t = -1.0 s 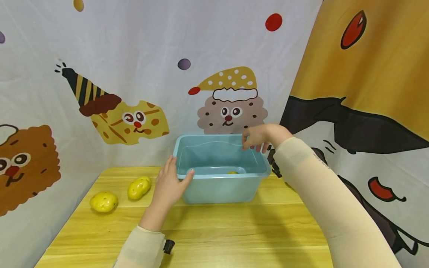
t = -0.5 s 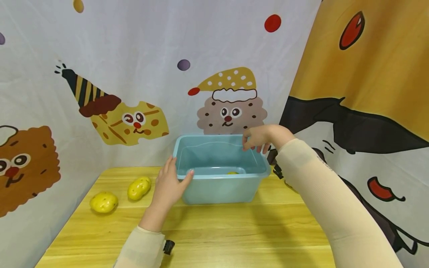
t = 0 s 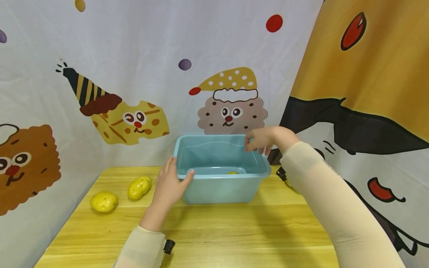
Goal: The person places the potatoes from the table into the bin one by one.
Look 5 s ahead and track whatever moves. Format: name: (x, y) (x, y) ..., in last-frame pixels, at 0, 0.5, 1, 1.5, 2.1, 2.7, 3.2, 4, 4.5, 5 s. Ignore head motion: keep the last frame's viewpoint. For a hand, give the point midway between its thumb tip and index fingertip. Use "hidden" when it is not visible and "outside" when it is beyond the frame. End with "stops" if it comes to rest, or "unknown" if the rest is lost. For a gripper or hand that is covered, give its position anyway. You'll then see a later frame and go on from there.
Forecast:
right hand: (247, 151) (249, 153) (250, 154) (254, 155) (259, 158) (265, 161) (269, 164) (273, 166) (276, 168) (278, 170)

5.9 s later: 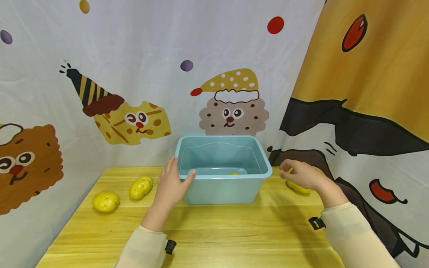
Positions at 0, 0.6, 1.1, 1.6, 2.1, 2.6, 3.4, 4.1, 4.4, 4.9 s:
right hand: (280, 174) (283, 176) (287, 176) (290, 174) (292, 174) (294, 174) (297, 177) stops

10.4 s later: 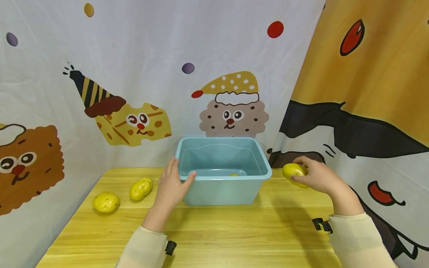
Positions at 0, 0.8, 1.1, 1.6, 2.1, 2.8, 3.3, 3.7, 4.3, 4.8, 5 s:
yellow potato: (296, 175) (292, 170) (290, 169) (287, 165) (283, 161) (277, 158) (273, 156) (269, 155) (265, 154) (262, 155) (261, 156)
right hand: (294, 171) (290, 167) (288, 166) (285, 162) (281, 159) (274, 156) (270, 153) (266, 152) (261, 151) (258, 152) (257, 152)

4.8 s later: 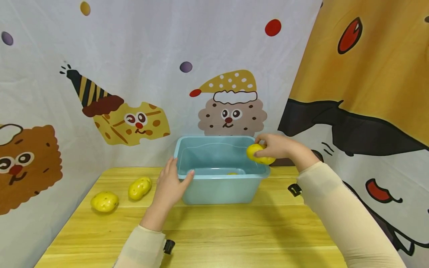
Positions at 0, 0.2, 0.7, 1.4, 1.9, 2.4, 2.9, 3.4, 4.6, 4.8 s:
yellow potato: (260, 154) (259, 154) (258, 154) (257, 154) (256, 155) (254, 157) (253, 159) (252, 161) (227, 172) (227, 172)
right hand: (256, 151) (255, 151) (253, 151) (251, 151) (250, 153) (248, 155) stops

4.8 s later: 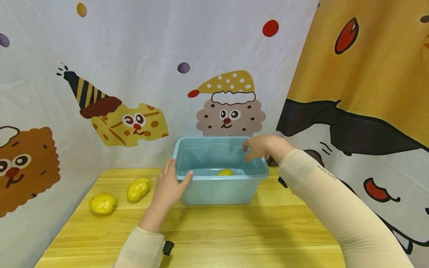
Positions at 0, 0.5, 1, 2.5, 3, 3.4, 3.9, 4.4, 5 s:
right hand: (245, 158) (244, 158) (245, 160) (250, 163) (252, 165) (253, 165) (254, 164) stops

